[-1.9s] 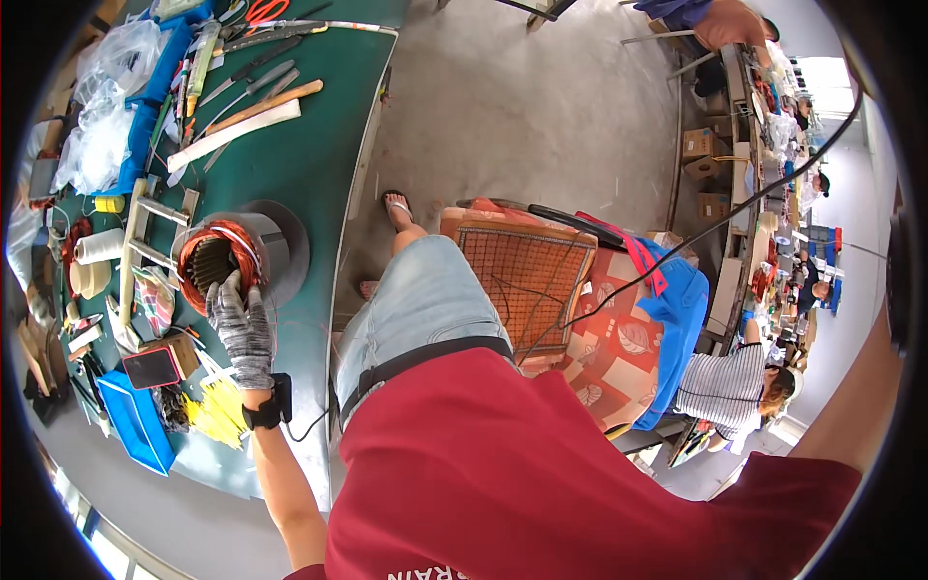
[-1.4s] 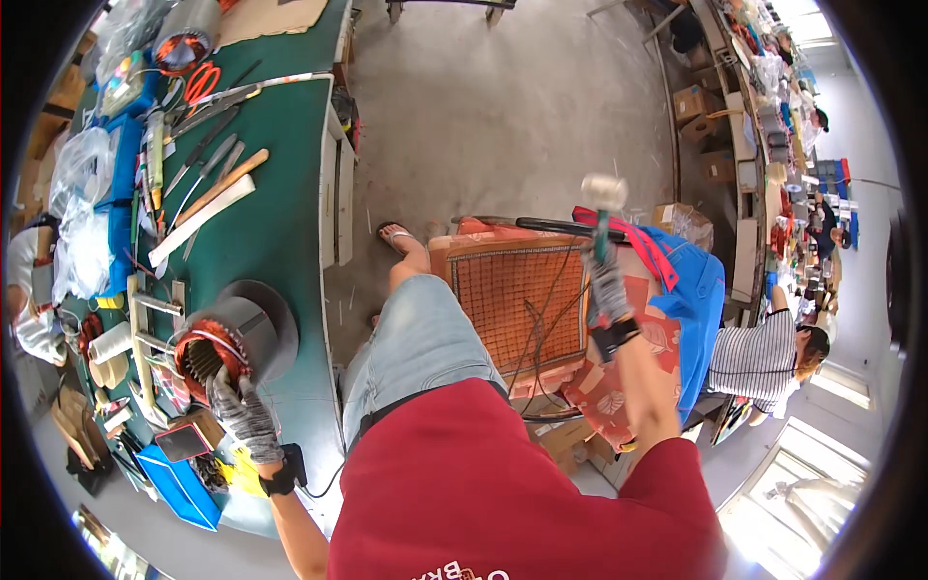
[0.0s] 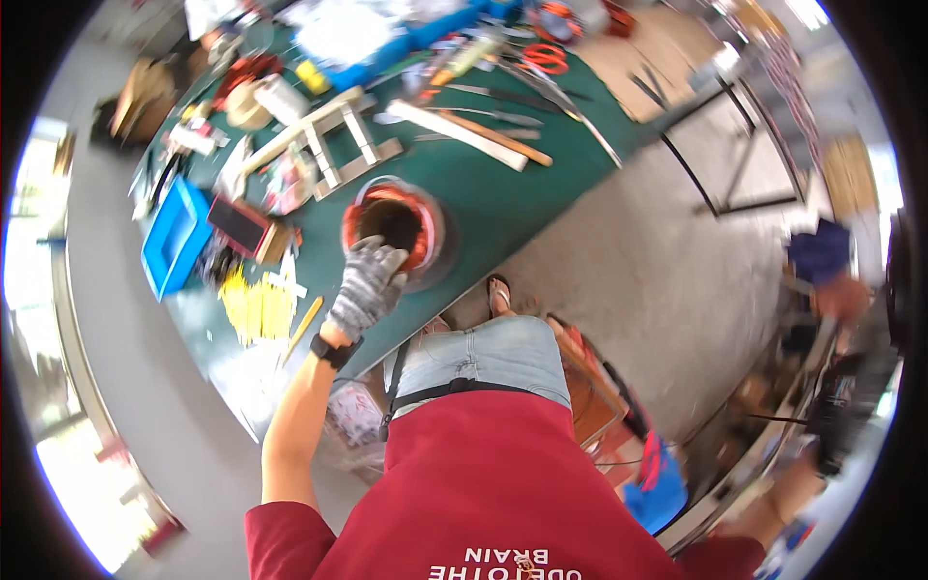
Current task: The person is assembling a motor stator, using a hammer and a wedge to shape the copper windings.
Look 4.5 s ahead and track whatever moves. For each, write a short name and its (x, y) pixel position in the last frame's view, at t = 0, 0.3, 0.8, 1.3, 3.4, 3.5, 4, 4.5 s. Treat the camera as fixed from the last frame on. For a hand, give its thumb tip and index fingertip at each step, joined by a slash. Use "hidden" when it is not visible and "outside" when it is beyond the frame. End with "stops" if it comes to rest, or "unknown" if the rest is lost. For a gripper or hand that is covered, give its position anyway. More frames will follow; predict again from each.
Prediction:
white mallet with teal handle: hidden (491, 195) outside (488, 175) (410, 200) outside outside (475, 32)
left hand: (395, 279)/(396, 257) (451, 255)/(413, 237) (432, 260)/(422, 240) (422, 272)/(432, 250) (385, 250)/(386, 243) (388, 257)/(387, 248) (386, 254)/(389, 245) (387, 250)/(385, 239)

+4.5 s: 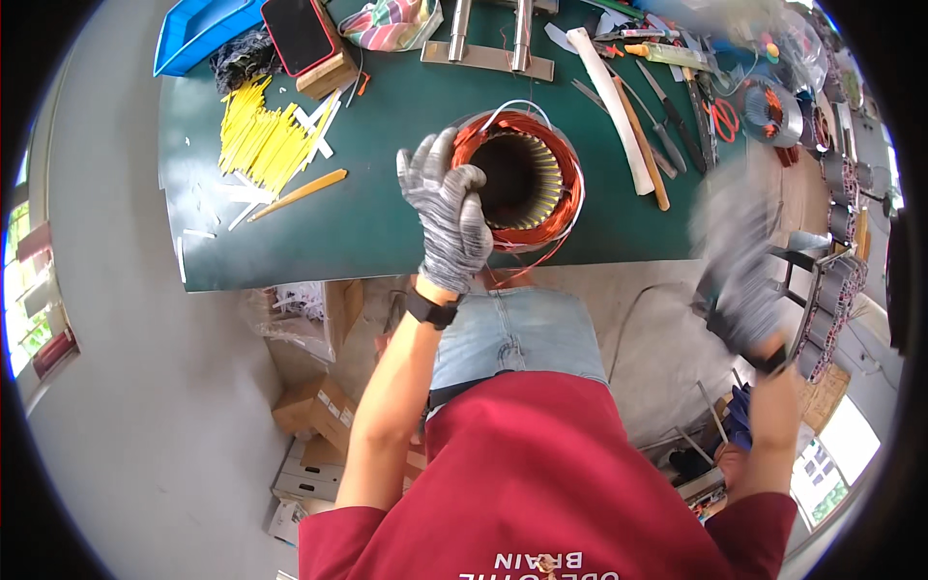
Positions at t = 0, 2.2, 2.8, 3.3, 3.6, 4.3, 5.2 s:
motor stator with copper windings: (516, 181) (492, 192) (492, 192) (493, 183) (474, 183) (491, 164) (473, 177)
white mallet with teal handle: (721, 72) (659, 120) stops
left hand: (467, 194)/(471, 179) (399, 205)/(385, 186) (359, 186)/(375, 159) (407, 243)/(422, 229) (480, 193)/(480, 179) (525, 225)/(509, 202) (402, 125)/(396, 118)
right hand: (738, 163)/(722, 130) (563, 254)/(547, 241) (606, 158)/(588, 155) (476, 200)/(468, 190) (634, 220)/(622, 200) (484, 260)/(472, 239) (423, 245)/(444, 213)

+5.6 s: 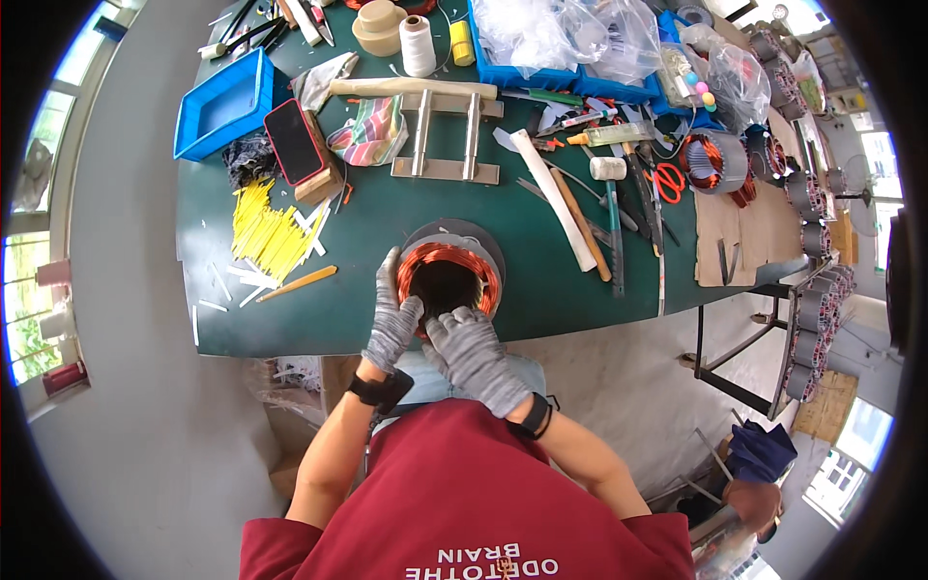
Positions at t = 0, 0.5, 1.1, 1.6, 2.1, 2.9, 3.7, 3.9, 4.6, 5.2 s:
motor stator with copper windings: (450, 283) (449, 274) (448, 275) (448, 274) (449, 274) (450, 285) (460, 286) (456, 290) (443, 294) (433, 292)
white mallet with teal handle: (612, 200) (616, 188) (517, 259) (493, 297) (530, 150) (523, 184) (590, 142) (713, 99) (644, 115) (563, 226)
left hand: (413, 303)/(395, 252) (418, 287)/(386, 255) (428, 280)/(431, 268) (431, 275)/(434, 264) (428, 273)/(430, 258) (431, 279)/(436, 267) (432, 283)/(436, 268) (435, 292)/(438, 278) (428, 293)/(435, 281) (427, 278)/(433, 266)
right hand: (431, 344)/(433, 327) (613, 240)/(627, 217) (573, 328)/(567, 328) (584, 330)/(584, 320) (637, 277)/(620, 243) (661, 251)/(640, 220) (628, 276)/(605, 233) (674, 225)/(651, 185) (670, 205)/(668, 180) (647, 286)/(641, 250)

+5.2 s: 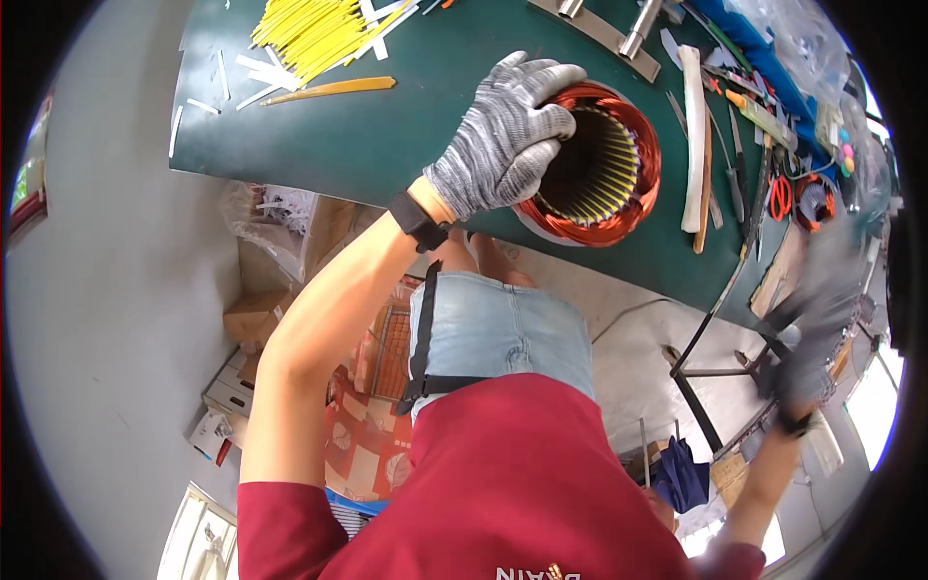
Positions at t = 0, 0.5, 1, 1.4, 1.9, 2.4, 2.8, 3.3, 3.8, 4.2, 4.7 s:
motor stator with copper windings: (587, 164) (580, 165) (572, 163) (583, 157) (594, 159) (592, 153) (575, 152) (600, 156) (587, 145) (583, 153) (590, 155)
white mallet with teal handle: (730, 183) (622, 211) (695, 92) (627, 175) (705, 100) hidden (854, 137) (735, 185) (645, 266) (691, 231) (694, 227)
left hand: (558, 141)/(570, 128) (568, 126)/(583, 112) (520, 149)/(528, 133) (531, 133)/(545, 127) (531, 128)/(547, 117) (539, 142)/(551, 131) (552, 149)/(556, 139) (555, 154)/(578, 133) (564, 216)/(581, 193) (555, 222)/(573, 202) (594, 241)/(629, 213)
right hand: (780, 302)/(789, 261) (776, 287)/(778, 280) (777, 262)/(780, 198) (737, 278)/(734, 233) (797, 248)/(796, 198) (844, 256)/(839, 217) (855, 260)/(849, 215) (701, 310)/(714, 278) (665, 336)/(674, 317) (677, 299)/(695, 283) (703, 300)/(714, 282)

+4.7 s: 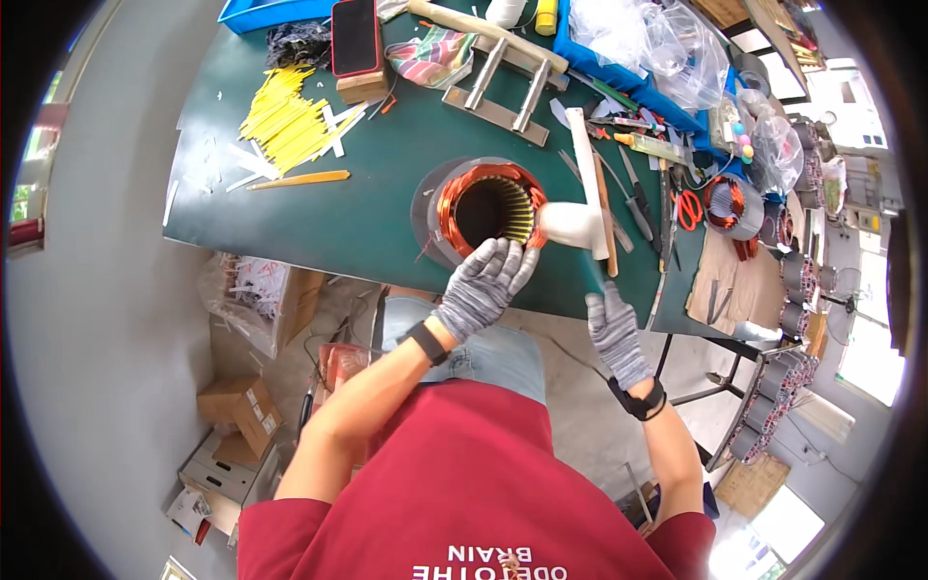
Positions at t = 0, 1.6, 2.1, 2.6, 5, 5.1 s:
white mallet with teal handle: (583, 246) (816, 89) (733, 90) (514, 247) (575, 146) (685, 121)
left hand: (504, 279)/(526, 250) (450, 220)/(451, 214) (438, 207)/(450, 197) (453, 198)/(453, 204) (452, 212)/(468, 198) (449, 222)/(464, 207)
right hand: (606, 301)/(614, 285) (816, 116)/(789, 107) (721, 157)/(688, 144) (605, 266)/(608, 247) (643, 248)/(630, 237) (676, 217)/(663, 210)

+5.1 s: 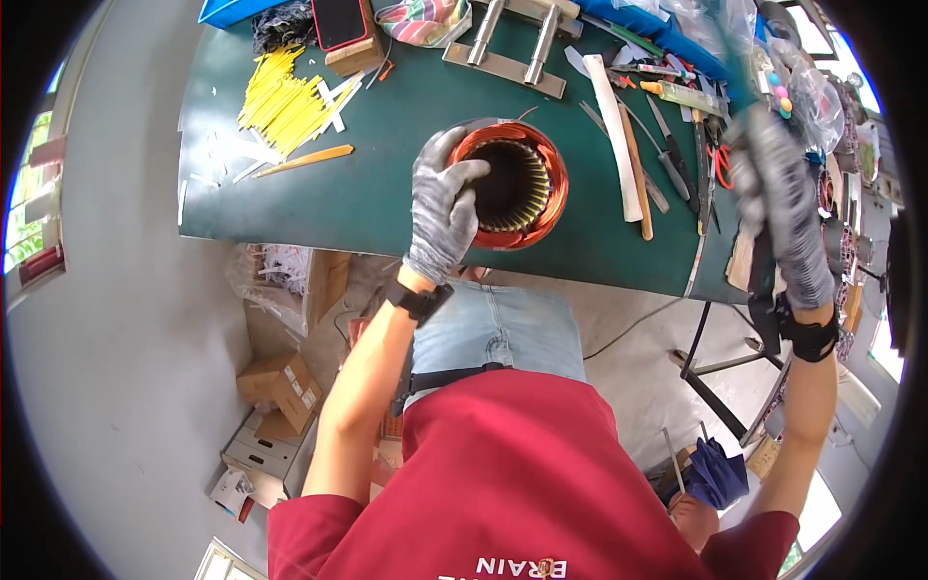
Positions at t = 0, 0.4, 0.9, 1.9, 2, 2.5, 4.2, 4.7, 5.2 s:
white mallet with teal handle: (735, 61) (604, 229) (589, 149) (583, 144) (579, 138) (573, 133) (623, 132) stops
beige round shaping plug: hidden outside outside outside outside (490, 175) (485, 194) (512, 177) (497, 177)
long white wedge stick: (618, 136) (618, 136) (618, 136) (618, 136) (618, 136) (618, 136) (596, 110) (533, 153) (539, 126)
left hand: (465, 181)/(481, 163) (467, 171)/(474, 150) outside outside outside (510, 217)/(513, 146) (486, 255)/(503, 229) (532, 199)/(542, 163) (524, 200)/(538, 165)
right hand: (731, 176)/(715, 167) (600, 286)/(615, 276) (579, 170)/(600, 162) (571, 168)/(586, 162) (566, 162)/(581, 155) (560, 156)/(576, 144) (577, 226)/(566, 219) (557, 254)/(553, 235) (594, 206)/(580, 194)

